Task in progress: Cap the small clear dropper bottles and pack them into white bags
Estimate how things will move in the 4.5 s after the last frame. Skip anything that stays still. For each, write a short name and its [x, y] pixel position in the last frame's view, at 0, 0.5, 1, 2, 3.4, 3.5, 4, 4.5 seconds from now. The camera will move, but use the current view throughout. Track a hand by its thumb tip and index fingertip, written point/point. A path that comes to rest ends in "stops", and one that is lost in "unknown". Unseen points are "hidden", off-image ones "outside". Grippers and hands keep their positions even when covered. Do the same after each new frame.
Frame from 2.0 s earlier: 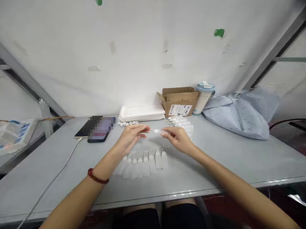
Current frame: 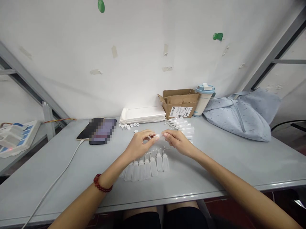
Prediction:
small clear dropper bottle: [162, 136] [163, 138] [162, 138] [186, 133] hidden hidden hidden hidden
small white cap: [157, 136] [157, 138] [157, 139] [182, 133] hidden hidden hidden hidden
left hand: [159, 137]/[159, 141] [159, 138]/[156, 145] [158, 141]/[158, 144] [136, 129]/[137, 132] [136, 133]/[139, 132] [136, 134]/[139, 132] [135, 134]/[139, 132] [136, 136]/[138, 137]
right hand: [163, 133]/[163, 141] [162, 135]/[160, 141] [162, 135]/[169, 143] [186, 135]/[185, 134] [183, 146]/[188, 143] [185, 158]/[187, 155] [177, 144]/[184, 148] [169, 169]/[166, 171]

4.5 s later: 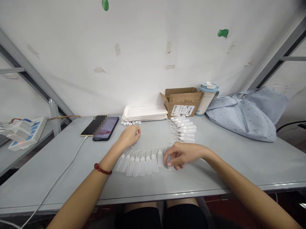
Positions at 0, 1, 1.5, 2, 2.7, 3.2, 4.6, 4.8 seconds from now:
small clear dropper bottle: [169, 161] [164, 135] [160, 138] [162, 136] [164, 135] stops
small white cap: [139, 132] [154, 134] [156, 133] [157, 135] stops
left hand: [138, 134]/[140, 134] [155, 134]/[155, 135] [157, 134]/[158, 132] [158, 137]/[158, 134] [160, 133]/[156, 141] [160, 136]/[160, 137] [159, 131]/[158, 143] [161, 133]/[157, 144]
right hand: [170, 166]/[167, 168] [165, 143]/[162, 145] [167, 147]/[162, 150] [166, 134]/[167, 136] [162, 138]/[165, 134] [165, 131]/[168, 141] [164, 136]/[161, 135] [163, 137]/[161, 136]

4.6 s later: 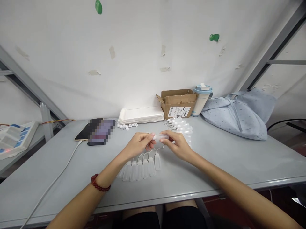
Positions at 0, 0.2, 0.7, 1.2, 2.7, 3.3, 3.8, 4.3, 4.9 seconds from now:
small clear dropper bottle: [161, 137] [161, 137] [161, 139] [169, 129] [186, 134] hidden hidden hidden hidden
small clear dropper bottle: [158, 162] [158, 162] [158, 162] [158, 162] [158, 162] [158, 164] [160, 160] [156, 142] [157, 142]
small white cap: [154, 137] [155, 137] [155, 138] [163, 128] [181, 134] hidden hidden hidden hidden
small white cap: hidden hidden hidden hidden [129, 131] [133, 131] [138, 131] [150, 136] [153, 138]
left hand: [156, 133]/[155, 145] [157, 135]/[154, 146] [157, 140]/[153, 149] [137, 130]/[139, 130] [128, 132]/[132, 130] [131, 132]/[135, 130] [139, 132]/[141, 130] [152, 139]/[152, 135] [154, 141]/[154, 137]
right hand: [160, 139]/[158, 137] [160, 139]/[158, 138] [161, 137]/[167, 144] [168, 128]/[175, 136] [184, 135]/[186, 134] [163, 162]/[155, 164] [160, 158]/[157, 161] [160, 151]/[155, 151] [161, 145]/[157, 150]

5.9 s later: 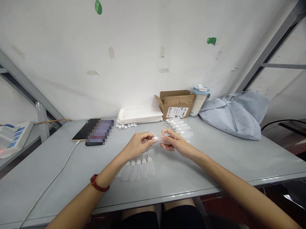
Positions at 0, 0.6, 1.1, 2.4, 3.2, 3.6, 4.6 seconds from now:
left hand: [157, 140]/[157, 142] [158, 140]/[157, 144] [159, 142]/[158, 144] [158, 136]/[156, 146] [158, 135]/[157, 146] [158, 137]/[153, 149] [156, 140]/[153, 145]

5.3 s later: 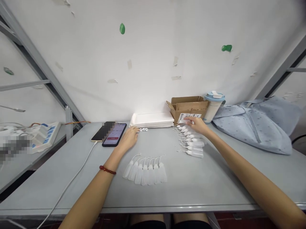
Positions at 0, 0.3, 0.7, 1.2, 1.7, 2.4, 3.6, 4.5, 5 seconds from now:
small clear dropper bottle: [163, 172] [163, 172] [163, 172] [162, 173] [166, 171] [165, 146] [168, 145] [169, 145] [167, 141]
small white cap: hidden hidden [139, 132] [144, 135] [148, 137] [159, 140] [163, 144] [164, 144] [162, 141]
left hand: [136, 133]/[140, 131] [137, 134]/[142, 133] [137, 135]/[140, 135] [145, 136]/[144, 135] [149, 137]/[148, 136] [161, 141]/[161, 140] [168, 148]/[164, 146] [167, 146]/[165, 150] [163, 136]/[163, 148]
right hand: [186, 122]/[182, 120] [187, 123]/[182, 122] [183, 127]/[179, 126] [168, 169]/[162, 172] [167, 174]/[165, 180] [167, 154]/[163, 155] [168, 139]/[172, 143] [169, 137]/[171, 142] [168, 145]/[167, 141]

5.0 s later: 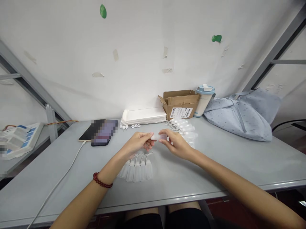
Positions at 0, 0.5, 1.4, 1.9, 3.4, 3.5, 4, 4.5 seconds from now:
small clear dropper bottle: [160, 137] [161, 137] [161, 137] [162, 138] [184, 118] hidden hidden hidden
small white cap: [154, 137] [155, 137] [155, 137] [157, 138] [180, 118] hidden hidden hidden
small white cap: hidden hidden hidden hidden hidden hidden [125, 128] [119, 125]
left hand: [155, 132]/[155, 143] [158, 135]/[156, 145] [157, 134]/[157, 146] [159, 137]/[152, 148] [129, 130]/[134, 126] [127, 128]/[131, 125] [123, 130]/[126, 127] [124, 128]/[119, 124]
right hand: [160, 140]/[159, 136] [161, 138]/[160, 138] [163, 136]/[159, 135] [162, 139]/[160, 139] [181, 119]/[178, 116] [175, 122]/[172, 120] [155, 167]/[149, 167] [154, 177]/[148, 177]

